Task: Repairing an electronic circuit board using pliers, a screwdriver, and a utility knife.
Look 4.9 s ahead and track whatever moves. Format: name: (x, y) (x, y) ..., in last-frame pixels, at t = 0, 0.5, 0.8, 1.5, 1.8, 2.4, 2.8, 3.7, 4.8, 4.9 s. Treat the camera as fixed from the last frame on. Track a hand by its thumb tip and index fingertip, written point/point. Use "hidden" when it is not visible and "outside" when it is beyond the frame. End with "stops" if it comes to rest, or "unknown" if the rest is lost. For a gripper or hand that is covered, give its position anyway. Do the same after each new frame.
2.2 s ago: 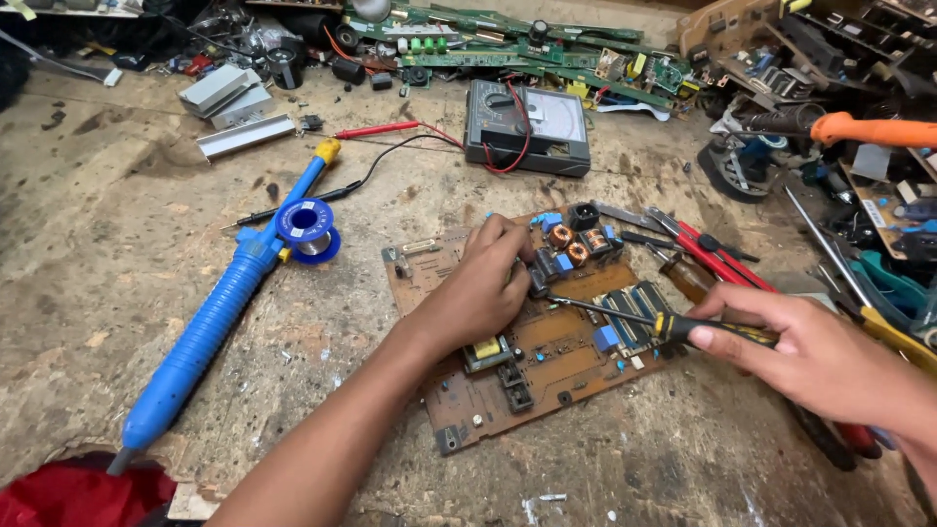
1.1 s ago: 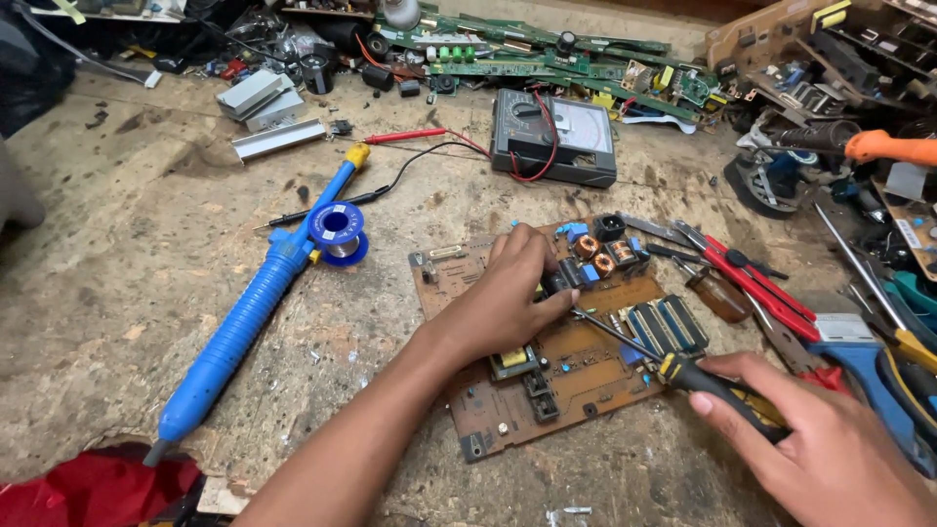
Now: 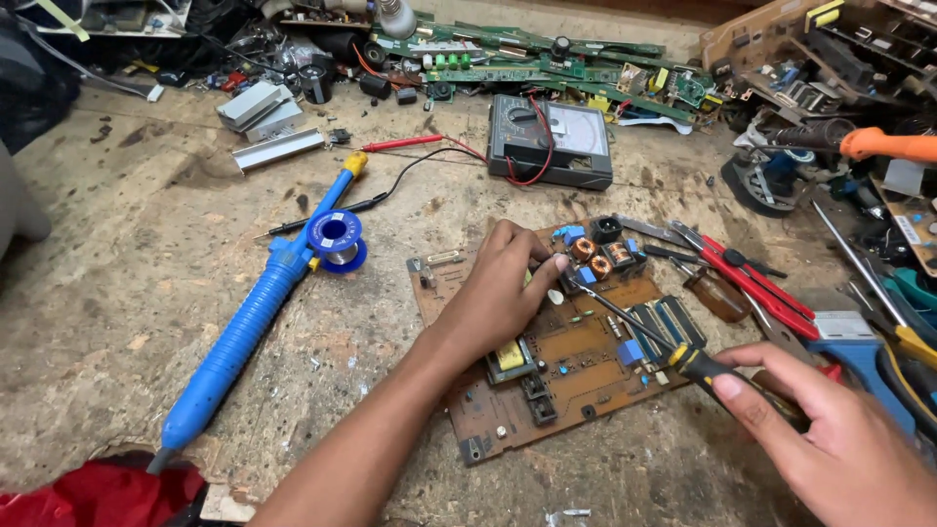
black and yellow screwdriver: (688, 362) (660, 362) (743, 289) (713, 257) (715, 260) (719, 256) (712, 262) (693, 287) (693, 299) (691, 300)
left hand: (565, 259)/(551, 264) (554, 248)/(552, 248) (565, 262)/(556, 247) (566, 271)/(558, 252) (570, 283)/(570, 263) (572, 287)/(567, 266) (576, 287)/(570, 268) (539, 270)/(549, 259) (558, 252)/(541, 261) (561, 246)/(538, 260)
right hand: (707, 384)/(700, 348) (673, 362)/(667, 322) (771, 313)/(771, 291) (725, 272)/(739, 264) (729, 273)/(741, 268) (734, 272)/(742, 262) (733, 281)/(737, 265) (715, 307)/(712, 282) (718, 316)/(716, 294) (715, 318)/(711, 292)

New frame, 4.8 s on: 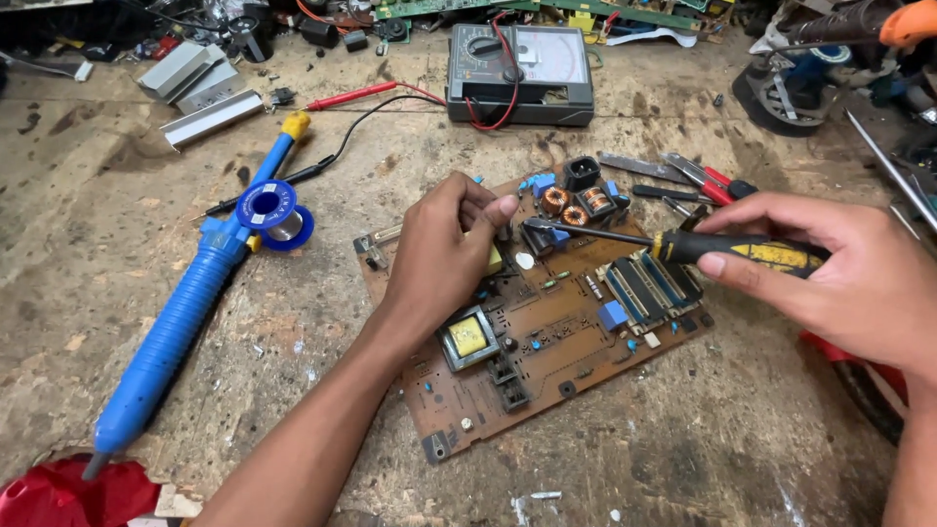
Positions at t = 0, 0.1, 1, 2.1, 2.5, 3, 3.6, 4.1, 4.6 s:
black and yellow screwdriver: (674, 246) (671, 248) (681, 225) (715, 198) stops
black cylindrical capacitor: (504, 230) (503, 228) (490, 183) (573, 246) (571, 247) (572, 247) (568, 243) (569, 243) (579, 243)
left hand: (513, 203)/(498, 216) (516, 196)/(494, 215) (474, 181)/(485, 158) (556, 244)/(564, 225) (547, 243)/(560, 223) (548, 243)/(561, 225) (543, 240)/(560, 224) (545, 232)/(561, 221) (566, 252)/(568, 214)
right hand: (709, 264)/(708, 237) (705, 267)/(702, 235) (713, 245)/(715, 213) (601, 263)/(597, 277) (596, 263)/(589, 270) (596, 266)/(583, 267) (589, 266)/(580, 280) (591, 263)/(584, 272) (601, 262)/(591, 281)

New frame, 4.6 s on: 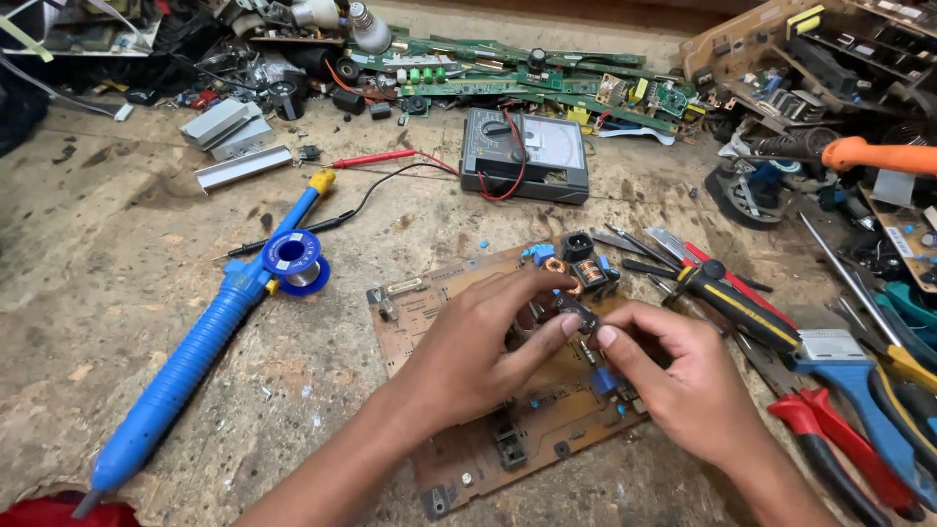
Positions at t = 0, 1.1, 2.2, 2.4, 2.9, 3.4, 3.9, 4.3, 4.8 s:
brown circuit board: (524, 376) (524, 376) (524, 376) (524, 376) (531, 366) (502, 414) (493, 421) (489, 429) (484, 429)
black cylindrical capacitor: (580, 315) (385, 207) (322, 140) stops
red utility knife: (713, 271) (713, 271) (713, 271) (713, 271) (713, 271) (703, 262) (741, 219) (578, 439) (572, 439)
left hand: (575, 325)/(575, 290) (388, 221)/(369, 211) (521, 227)/(506, 219) (507, 256)/(493, 248) (515, 290)/(487, 300) (520, 325)/(465, 348) (512, 337)/(473, 334) (505, 351)/(478, 328) (506, 353)/(478, 327)
right hand: (600, 334)/(590, 349) (633, 308)/(630, 310) (678, 289)/(671, 279) (747, 280)/(739, 268) (762, 277)/(750, 295) (711, 276)/(716, 268) (754, 219)/(774, 203) (608, 436)/(591, 402) (600, 445)/(587, 405)

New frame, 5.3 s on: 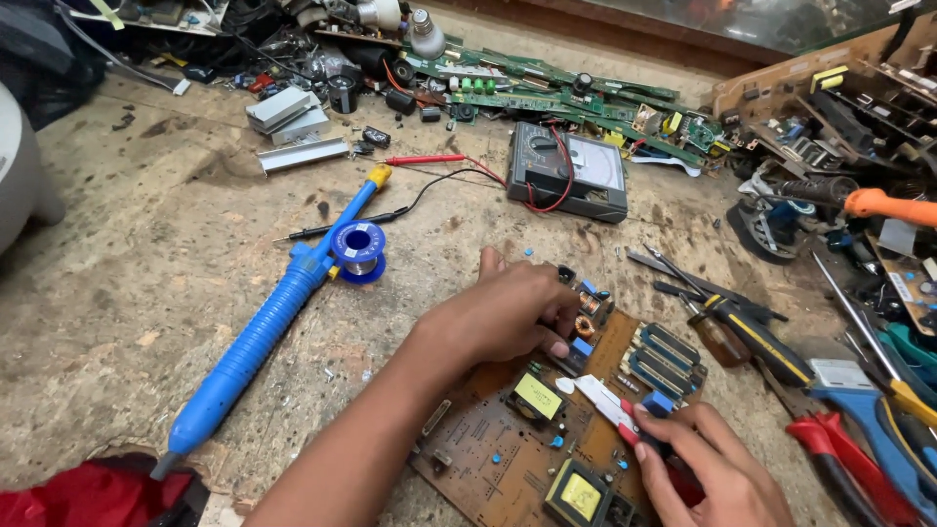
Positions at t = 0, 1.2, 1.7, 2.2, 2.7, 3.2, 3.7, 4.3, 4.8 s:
right hand: (641, 443)/(629, 418) (645, 479)/(622, 422) (654, 470)/(618, 419) (652, 459)/(613, 420) (654, 458)/(612, 408) (655, 468)/(618, 422) (655, 461)/(614, 415) (641, 460)/(609, 411) (642, 465)/(606, 412)

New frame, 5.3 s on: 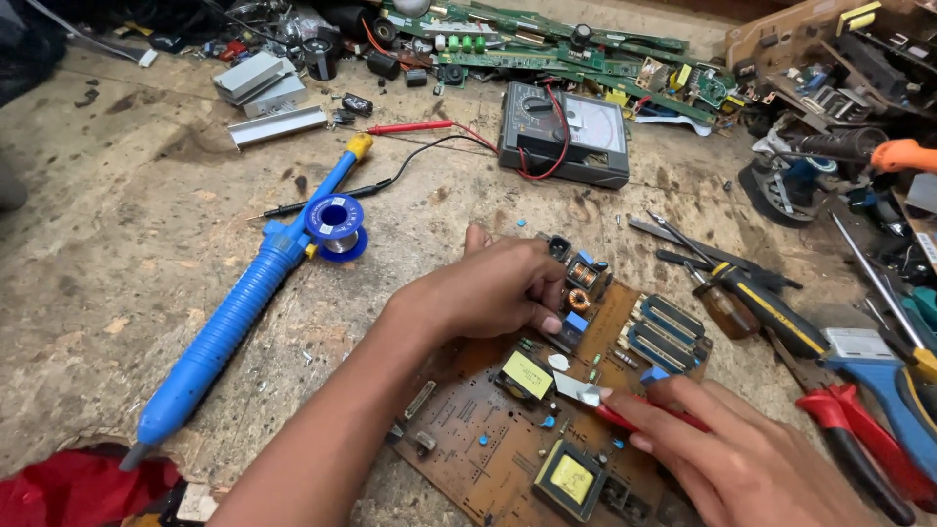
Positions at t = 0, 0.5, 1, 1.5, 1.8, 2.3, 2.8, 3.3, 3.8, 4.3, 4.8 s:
red utility knife: (618, 414) (610, 407) (607, 412) (599, 409) (606, 411) (614, 413) (621, 419) (615, 419) (607, 411) (611, 412) (615, 411)
right hand: (647, 452)/(607, 400) (641, 443)/(600, 392) (643, 458)/(604, 399) (619, 441)/(593, 391) (640, 454)/(605, 395) (642, 456)/(608, 394) (652, 461)/(617, 402) (645, 461)/(606, 399) (639, 452)/(602, 397) (645, 456)/(608, 397) (650, 453)/(611, 394)

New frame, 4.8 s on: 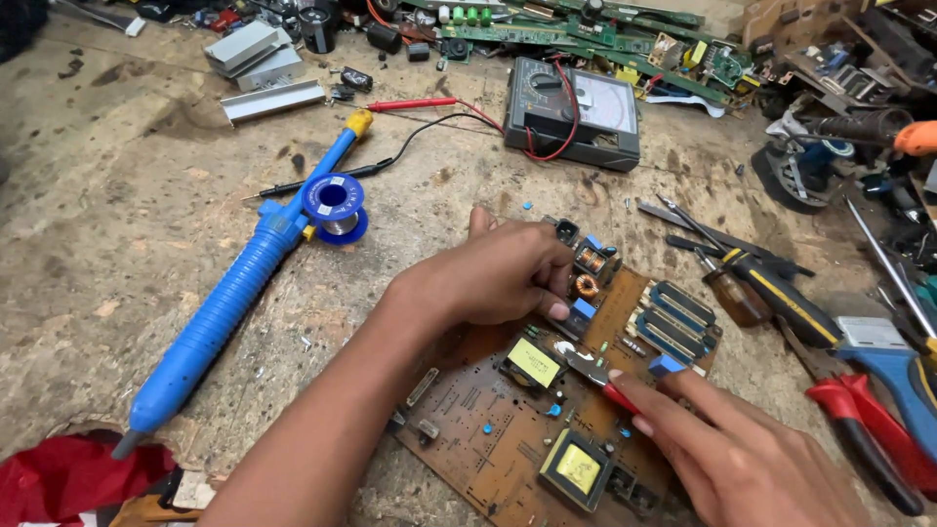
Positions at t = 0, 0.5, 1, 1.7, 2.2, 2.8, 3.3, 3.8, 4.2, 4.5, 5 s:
red utility knife: (622, 398) (659, 398) (655, 412) (654, 408) (647, 420) (642, 419) (649, 411) (656, 420) (649, 416) stops
right hand: (657, 441)/(618, 380) (687, 419)/(646, 367) (656, 415)/(626, 372) (642, 420)/(616, 372) (613, 436)/(589, 382) (621, 429)/(598, 377) (645, 424)/(620, 373) (635, 436)/(602, 388) (623, 440)/(593, 392) (629, 441)/(600, 389) (617, 435)/(588, 383)

